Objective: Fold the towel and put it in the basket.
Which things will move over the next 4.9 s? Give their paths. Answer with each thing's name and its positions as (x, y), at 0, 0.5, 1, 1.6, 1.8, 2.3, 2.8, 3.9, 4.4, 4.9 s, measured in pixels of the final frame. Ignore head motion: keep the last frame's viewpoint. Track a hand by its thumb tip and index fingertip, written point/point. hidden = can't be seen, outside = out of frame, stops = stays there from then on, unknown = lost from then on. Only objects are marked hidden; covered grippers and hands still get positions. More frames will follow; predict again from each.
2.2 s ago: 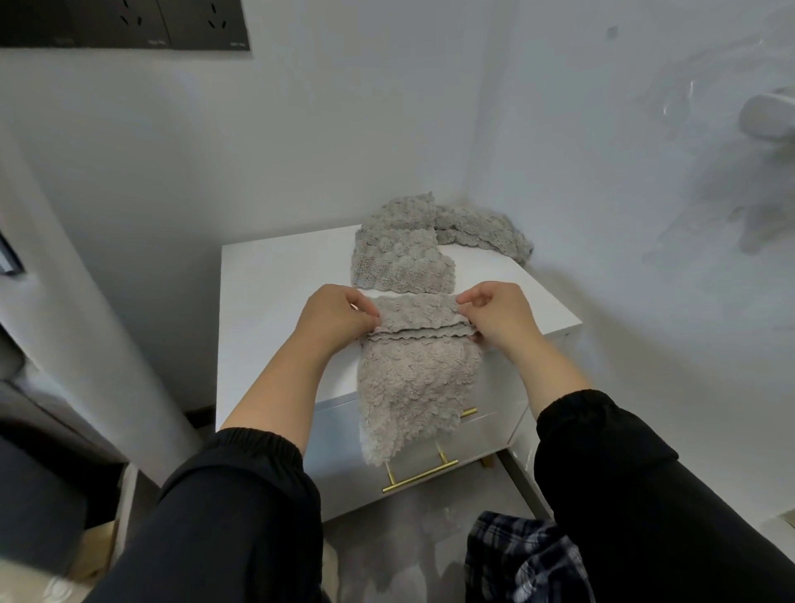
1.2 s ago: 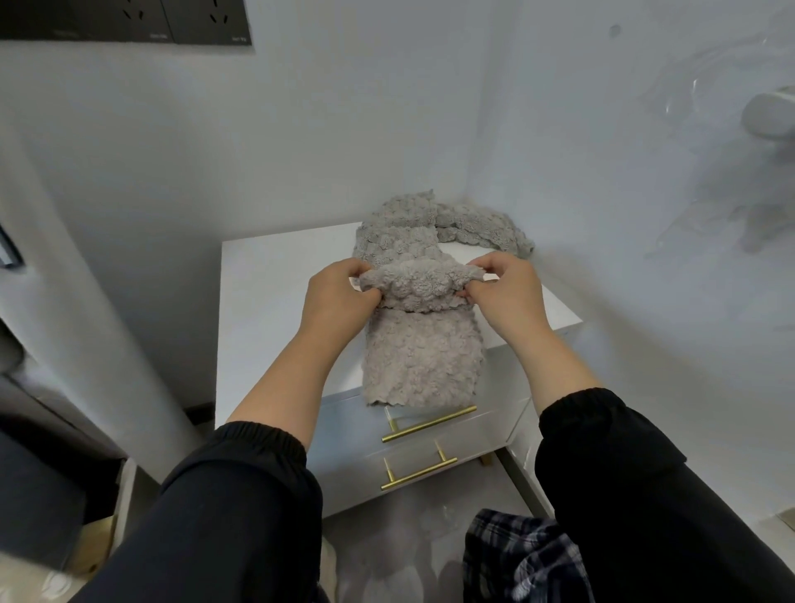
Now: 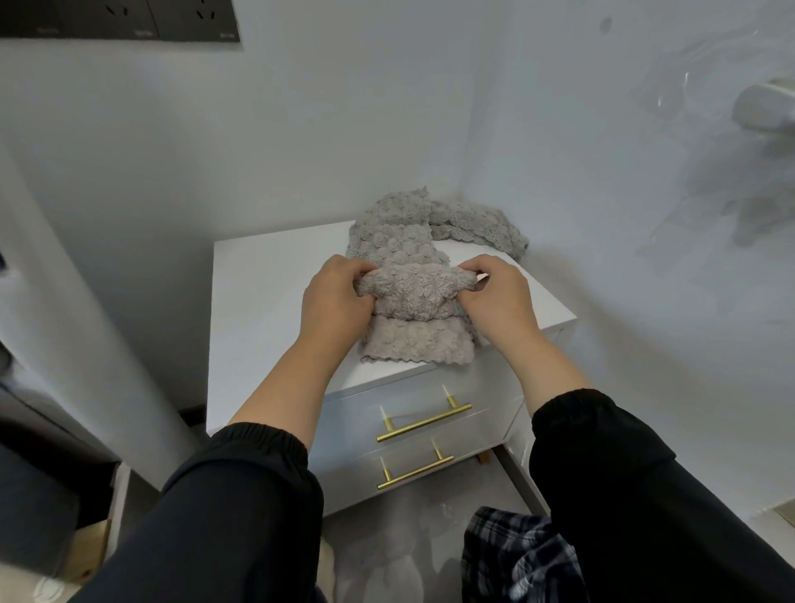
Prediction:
gray fluffy towel: (419, 310) (426, 319) (430, 332) (512, 330) (664, 375) outside outside outside outside outside
left hand: (363, 295)/(375, 266) (384, 285)/(381, 308) (412, 342)/(398, 299) (491, 339)/(470, 313) (604, 376)/(577, 349) outside outside (616, 592)/(607, 596) (627, 588)/(622, 598) outside/(768, 599)
right hand: (463, 293)/(455, 269) (465, 274)/(470, 301) (447, 320)/(462, 307) (513, 318)/(523, 297) (639, 346)/(656, 337) outside outside outside outside outside

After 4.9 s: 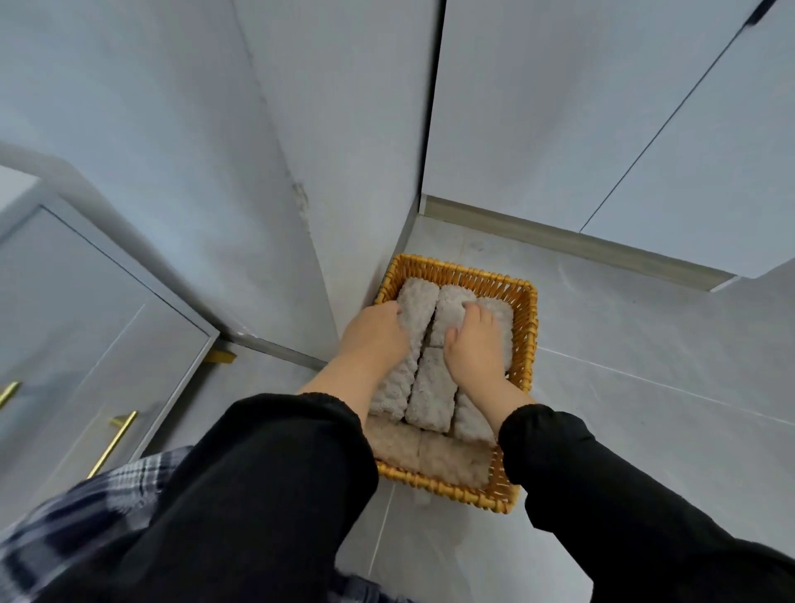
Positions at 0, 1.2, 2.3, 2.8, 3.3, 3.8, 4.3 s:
left hand: (401, 321)/(401, 304) outside outside outside outside outside outside
right hand: (453, 321)/(466, 301) outside outside unknown

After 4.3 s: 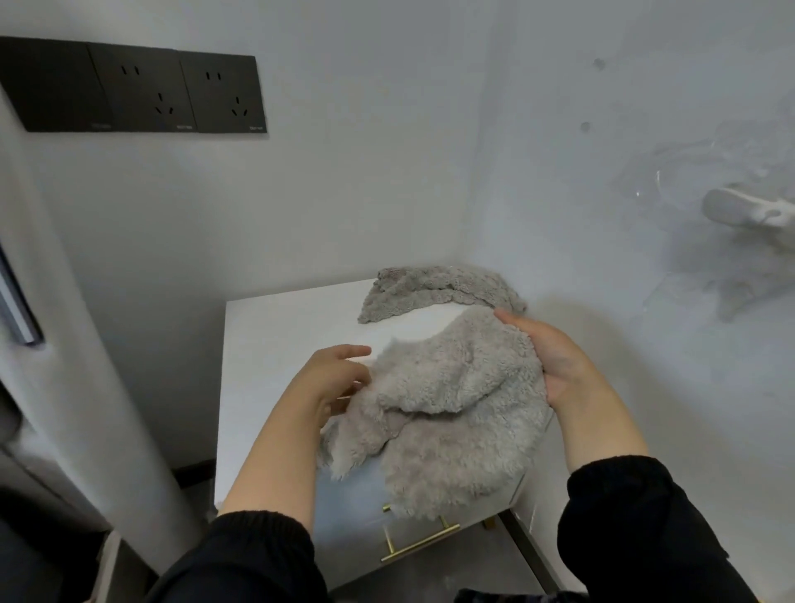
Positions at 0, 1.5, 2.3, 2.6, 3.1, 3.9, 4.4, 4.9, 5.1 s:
gray fluffy towel: (441, 408) (453, 423) (432, 424) (421, 401) (429, 363) (436, 364) (433, 363) (451, 395) (454, 415)
left hand: (366, 377)/(376, 354) (364, 337)/(358, 364) (330, 349)/(348, 356) (349, 310)/(356, 305) (344, 337)/(343, 338) (324, 379)/(346, 363) (414, 385)/(410, 357) (436, 374)/(416, 401) (423, 362)/(414, 385)
right hand: (488, 315)/(468, 316) (464, 366)/(477, 361) (536, 352)/(552, 366) (521, 323)/(507, 323) (511, 335)/(509, 330) (527, 376)/(525, 369) (519, 380)/(536, 409) (527, 360)/(533, 365) (509, 344)/(505, 338)

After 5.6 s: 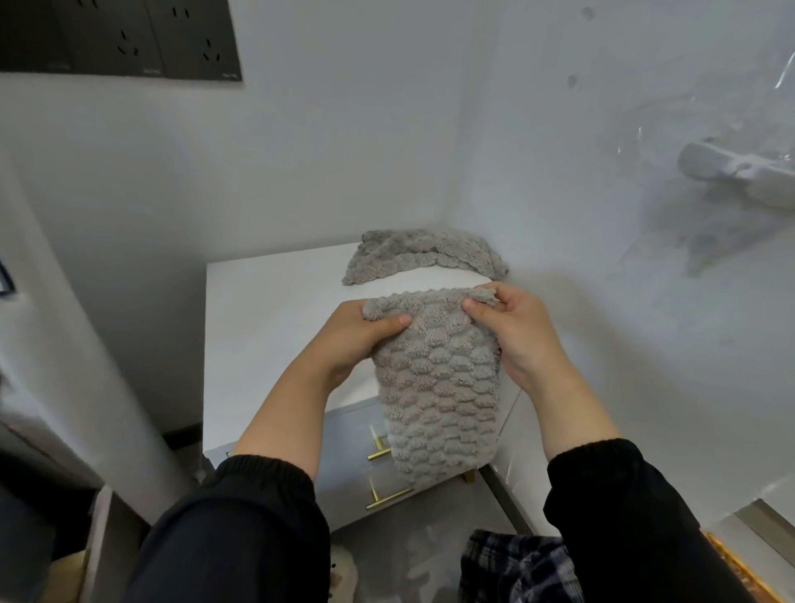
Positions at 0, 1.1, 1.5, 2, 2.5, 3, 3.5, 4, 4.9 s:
gray fluffy towel: (437, 375) (418, 382) (414, 369) (410, 381) (411, 387) (411, 390) (411, 362) stops
left hand: (410, 319)/(413, 312) (373, 319)/(371, 326) (354, 280)/(372, 300) (363, 327)/(369, 318) (364, 333)/(371, 340) (375, 351)/(363, 319) (359, 310)/(369, 302) (363, 325)/(369, 318) (376, 343)/(367, 328)
right hand: (458, 305)/(458, 292) (459, 312)/(467, 323) (471, 281)/(457, 295) (448, 326)/(440, 314) (449, 339)/(443, 327) (450, 353)/(446, 330) (453, 312)/(447, 305) (460, 327)/(448, 320) (444, 341)/(444, 308)

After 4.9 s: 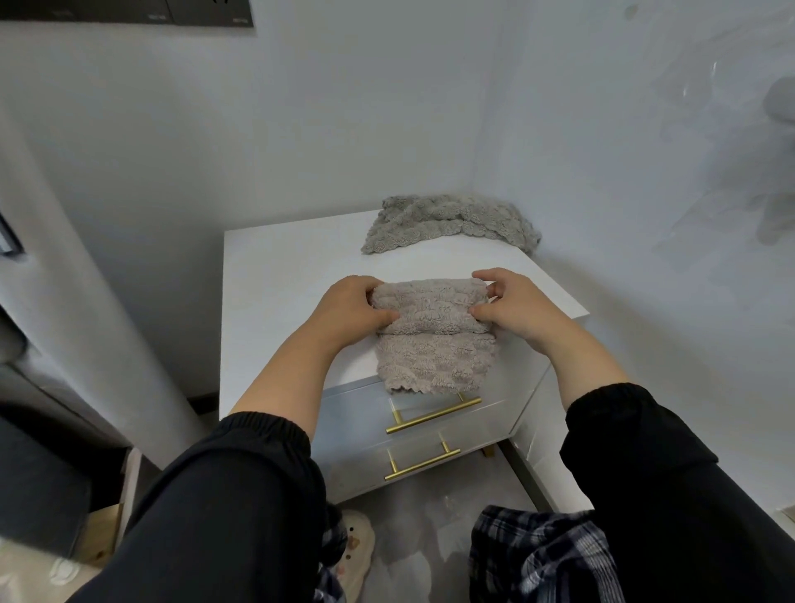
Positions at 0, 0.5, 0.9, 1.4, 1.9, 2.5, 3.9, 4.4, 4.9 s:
gray fluffy towel: (434, 333) (434, 297) (435, 302) (437, 311) (441, 309) (449, 297) outside outside outside
left hand: (396, 315)/(386, 298) (387, 285)/(392, 264) (397, 281)/(395, 290) (416, 317)/(394, 270) (416, 324)/(412, 293) (424, 307)/(426, 279) (718, 588)/(687, 568) outside outside
right hand: (468, 313)/(469, 279) (481, 289)/(471, 268) (461, 288)/(473, 290) (468, 309)/(477, 279) (462, 322)/(467, 281) (479, 286)/(477, 277) outside outside outside

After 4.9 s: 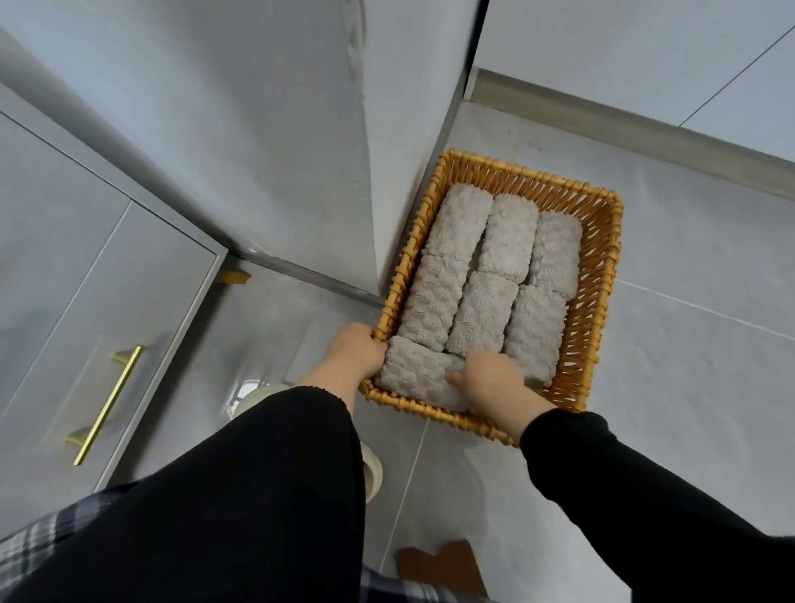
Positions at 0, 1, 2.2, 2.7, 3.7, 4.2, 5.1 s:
gray fluffy towel: (422, 373) (403, 363) hidden hidden hidden hidden hidden
gray fluffy towel: outside outside outside outside outside outside (66, 118)
left hand: (383, 341)/(382, 353) (375, 334)/(374, 352) outside outside outside outside unknown
right hand: (444, 373)/(473, 385) (411, 369)/(400, 331) outside outside outside outside unknown

